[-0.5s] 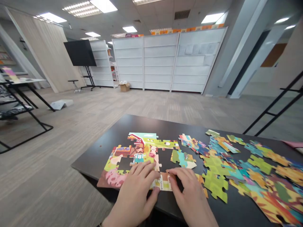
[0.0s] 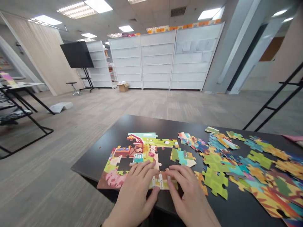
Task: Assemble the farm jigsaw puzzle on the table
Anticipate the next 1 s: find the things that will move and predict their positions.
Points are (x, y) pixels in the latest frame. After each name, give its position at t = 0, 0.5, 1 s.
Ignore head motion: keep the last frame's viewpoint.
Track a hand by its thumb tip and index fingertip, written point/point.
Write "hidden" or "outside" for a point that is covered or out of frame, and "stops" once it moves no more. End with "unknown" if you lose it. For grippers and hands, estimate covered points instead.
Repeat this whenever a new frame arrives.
left hand: (154, 186)/(161, 174) (156, 187)/(162, 179) (155, 186)/(161, 182)
right hand: (171, 179)/(164, 175) (168, 184)/(162, 182) (169, 185)/(163, 184)

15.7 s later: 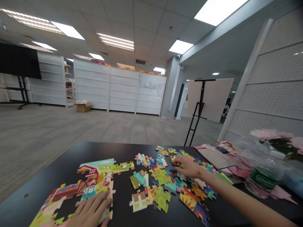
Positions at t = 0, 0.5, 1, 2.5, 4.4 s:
green and brown path puzzle piece: hidden hidden (179, 161) (116, 206) (102, 211)
right hand: (176, 166)/(173, 165) (162, 191)/(157, 175) (176, 160)/(176, 159) (123, 206)/(115, 200) (143, 170)/(135, 167)

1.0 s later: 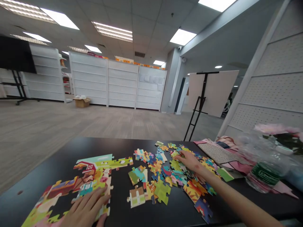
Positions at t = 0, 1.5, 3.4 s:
green and brown path puzzle piece: (180, 156) (115, 202) (102, 206)
left hand: (104, 211)/(112, 194) (110, 214)/(114, 191) (83, 189)/(77, 189)
right hand: (178, 155)/(178, 154) (123, 202)/(114, 197) (143, 166)/(134, 164)

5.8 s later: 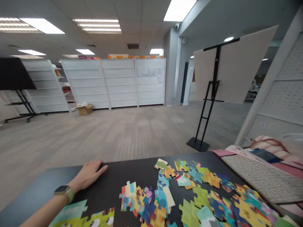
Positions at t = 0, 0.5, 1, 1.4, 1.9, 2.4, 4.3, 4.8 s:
teal puzzle piece: hidden hidden hidden (174, 180) (171, 202) (160, 212) hidden hidden
left hand: (106, 167)/(104, 167) (126, 198)/(127, 180) outside outside outside (154, 212)/(154, 191) unknown

